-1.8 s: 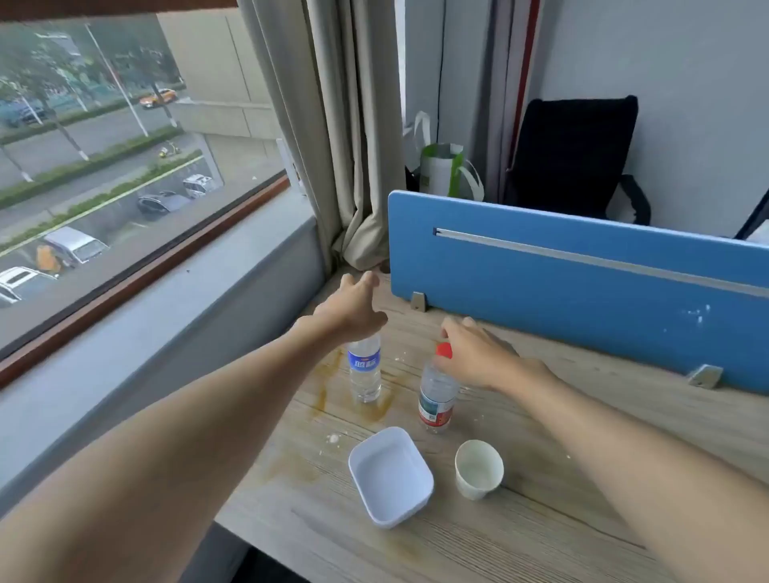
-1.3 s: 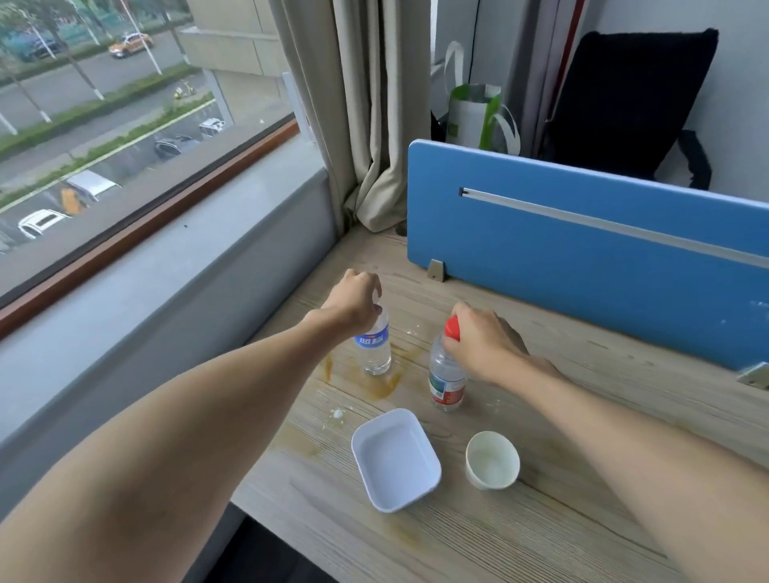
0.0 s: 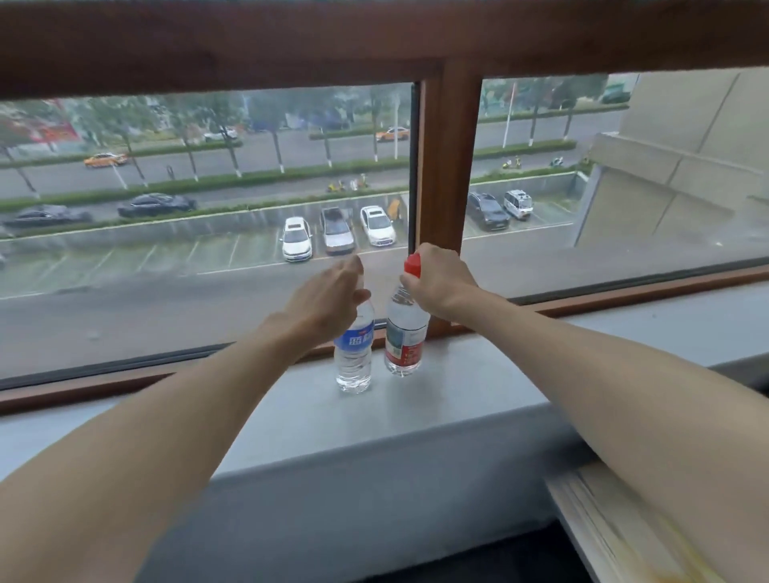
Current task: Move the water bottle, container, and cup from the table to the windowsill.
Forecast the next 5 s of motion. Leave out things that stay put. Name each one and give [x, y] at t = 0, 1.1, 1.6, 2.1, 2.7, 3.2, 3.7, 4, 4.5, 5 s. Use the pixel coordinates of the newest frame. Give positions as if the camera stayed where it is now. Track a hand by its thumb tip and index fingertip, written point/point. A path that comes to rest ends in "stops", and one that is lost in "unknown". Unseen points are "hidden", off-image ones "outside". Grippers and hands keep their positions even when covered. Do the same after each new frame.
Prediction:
water bottle with blue label: [354, 340] [362, 320] [358, 312] stops
white square plastic container: outside outside outside outside outside [709, 475] [401, 366] [363, 388] [369, 391] [366, 396]
paper cup: outside outside outside outside outside outside [468, 343] [442, 354] [429, 361] [436, 360]
left hand: [368, 291]/[359, 273] [353, 314]/[367, 253] [476, 364]/[483, 361] outside outside [698, 503]/[694, 513] [378, 416]/[379, 412] [344, 429]/[341, 430] [346, 420]/[354, 411] [472, 390]/[472, 388]
right hand: [399, 272]/[412, 260] [396, 306]/[404, 254] [511, 367]/[514, 333] outside outside outside [488, 354]/[475, 346] [460, 363]/[450, 353] [443, 370]/[444, 357] [538, 394]/[538, 378]

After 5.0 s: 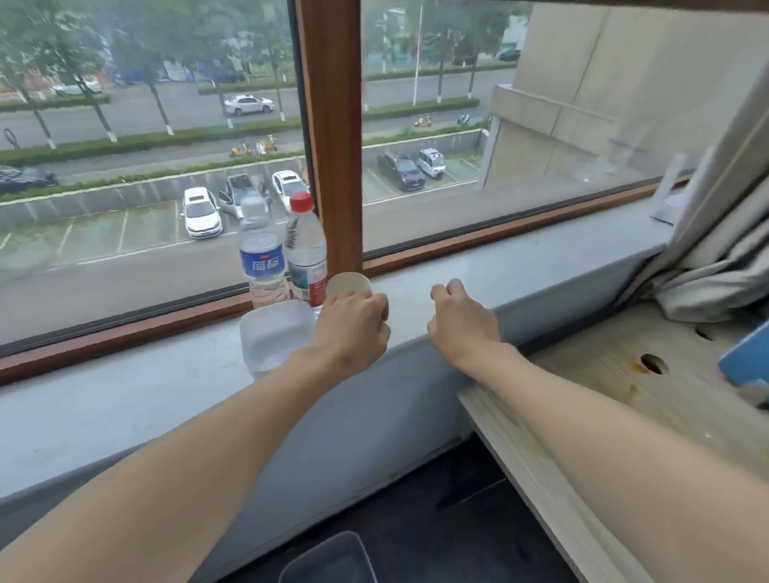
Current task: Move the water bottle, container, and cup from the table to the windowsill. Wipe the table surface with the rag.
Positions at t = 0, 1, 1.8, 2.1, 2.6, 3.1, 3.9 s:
blue and white wet wipes pack: hidden hidden outside outside outside [641, 328] [386, 281]
left hand: [379, 318]/[380, 317] outside outside outside outside [603, 274]/[618, 302] [406, 348]/[403, 343]

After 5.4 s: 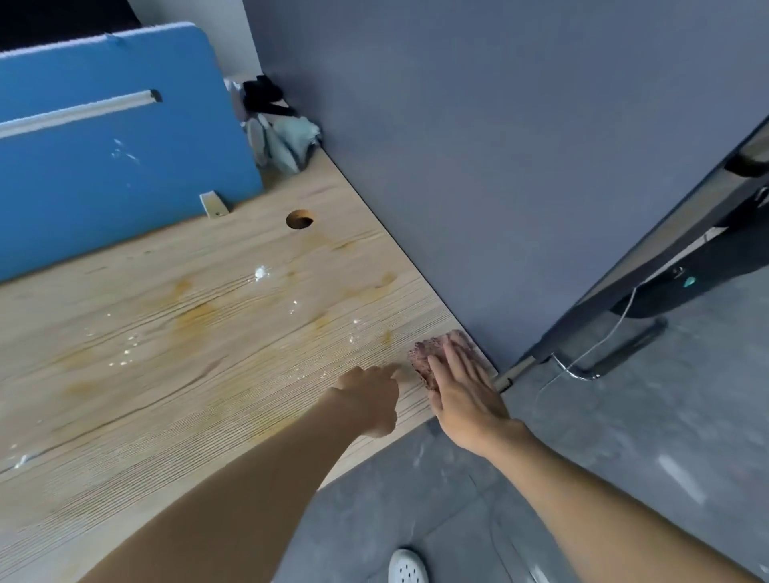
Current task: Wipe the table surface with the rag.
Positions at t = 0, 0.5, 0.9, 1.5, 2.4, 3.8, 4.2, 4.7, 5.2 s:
pinkish-brown rag: [442, 359] [448, 344] [441, 337] [419, 331] [425, 305] [402, 276] [395, 269] [386, 264] [380, 251]
left hand: [388, 408]/[392, 385] [387, 398]/[400, 383] [381, 396]/[407, 378] [399, 358]/[399, 359] [425, 332]/[445, 306] [384, 303]/[418, 274] [381, 292]/[415, 265] [370, 283]/[404, 265] [366, 272]/[396, 248]
right hand: [430, 383]/[433, 344] [430, 363]/[440, 332] [428, 357]/[431, 331] [401, 364]/[409, 333] [457, 367]/[453, 336] [426, 322]/[423, 307] [418, 314]/[415, 290] [407, 298]/[406, 293] [408, 290]/[406, 279]

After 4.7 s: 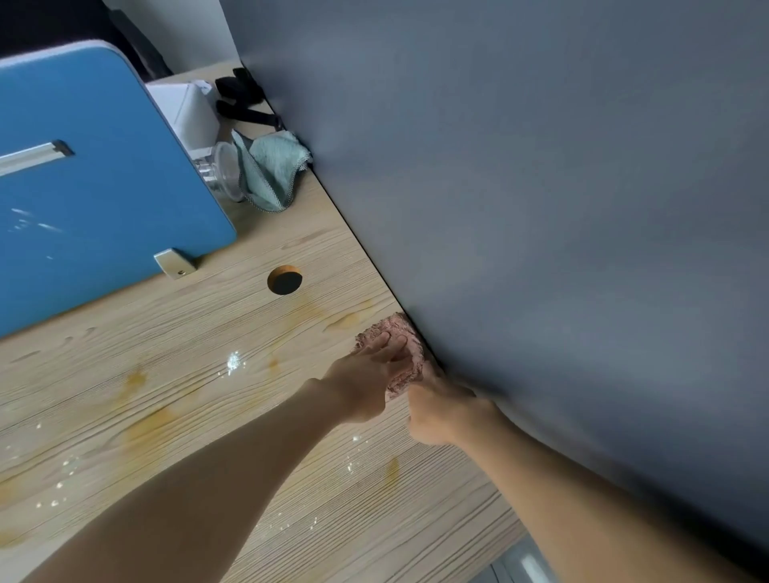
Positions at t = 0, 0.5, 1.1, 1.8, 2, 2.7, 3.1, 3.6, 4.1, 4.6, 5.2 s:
pinkish-brown rag: [393, 351] [386, 333] [363, 330] [363, 296] [353, 301] [346, 276] [340, 271] [334, 246] [322, 232] [324, 250] [317, 301]
left hand: [372, 380]/[417, 350] [367, 363]/[407, 326] [342, 358]/[386, 327] [348, 323]/[386, 289] [336, 329]/[375, 296] [334, 302]/[366, 271] [332, 295]/[363, 269] [344, 265]/[350, 246] [338, 249]/[340, 231] [332, 274]/[342, 252] [324, 329]/[337, 298]
right hand: [421, 409]/[419, 390] [422, 397]/[418, 370] [407, 375]/[408, 345] [390, 362]/[396, 327] [383, 361]/[391, 319] [375, 334]/[380, 304] [371, 333]/[377, 300] [370, 328]/[378, 296] [373, 328]/[376, 297] [371, 328]/[373, 299] [407, 368]/[392, 324]

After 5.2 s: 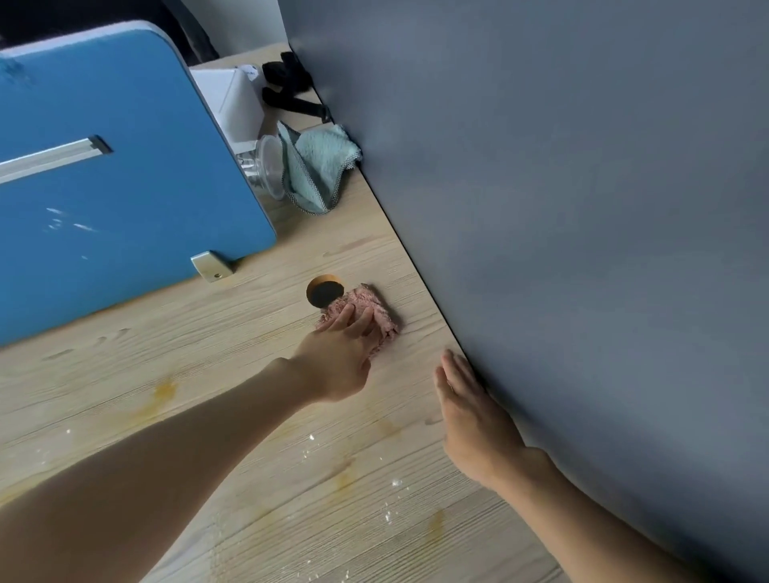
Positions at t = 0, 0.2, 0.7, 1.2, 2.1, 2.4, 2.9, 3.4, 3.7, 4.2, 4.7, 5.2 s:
pinkish-brown rag: [359, 320] [368, 316] [363, 357] [362, 381] [374, 414] [379, 435] [373, 476] [380, 502] [394, 517] [400, 573] outside outside
left hand: [366, 353]/[381, 317] [372, 355]/[388, 315] [359, 404]/[382, 354] [358, 436]/[379, 385] [388, 469]/[401, 413] [387, 492]/[406, 435] [376, 542]/[401, 482] [384, 574]/[412, 501] outside/[429, 517] outside/[435, 576] outside outside
right hand: [457, 406]/[442, 353] [458, 403]/[440, 350] [471, 440]/[440, 382] [489, 472]/[452, 419] [510, 500]/[466, 441] [511, 500]/[463, 442] [516, 544]/[473, 487] outside/[491, 549] outside/[490, 547] outside/[505, 569] outside/[505, 573] outside/[521, 582]

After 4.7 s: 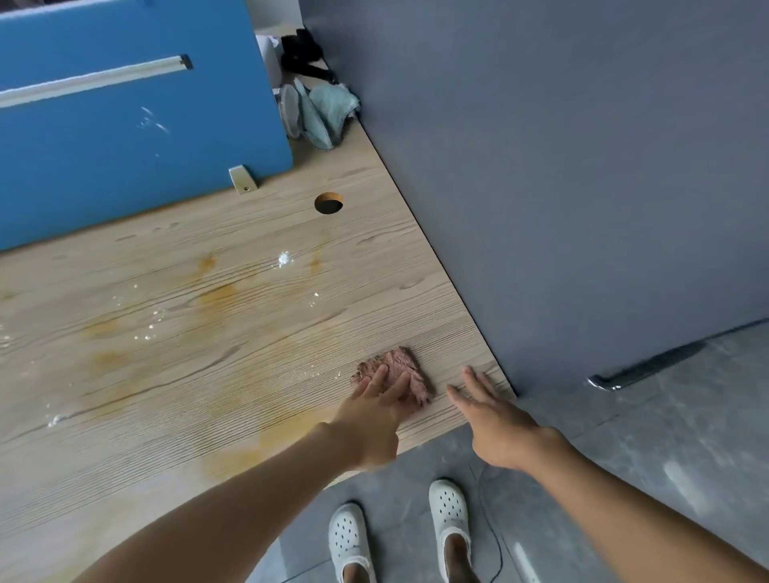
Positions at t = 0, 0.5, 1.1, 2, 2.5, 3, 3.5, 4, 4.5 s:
pinkish-brown rag: [393, 380] [408, 395] [389, 425] [341, 406] [322, 384] [322, 385] [323, 382] [304, 375] [312, 352]
left hand: [388, 429]/[422, 389] [409, 439]/[435, 401] [289, 517]/[313, 458] [278, 520]/[312, 463] [272, 514]/[313, 461] [308, 424]/[323, 382] [329, 425]/[335, 376] [314, 420]/[314, 365] [322, 396]/[324, 344]
right hand: [488, 421]/[448, 374] [497, 418]/[459, 381] [425, 458]/[369, 430] [373, 436]/[321, 410] [360, 407]/[305, 387] [361, 378]/[313, 366] [402, 352]/[355, 335] [398, 356]/[355, 333] [392, 353]/[351, 325]

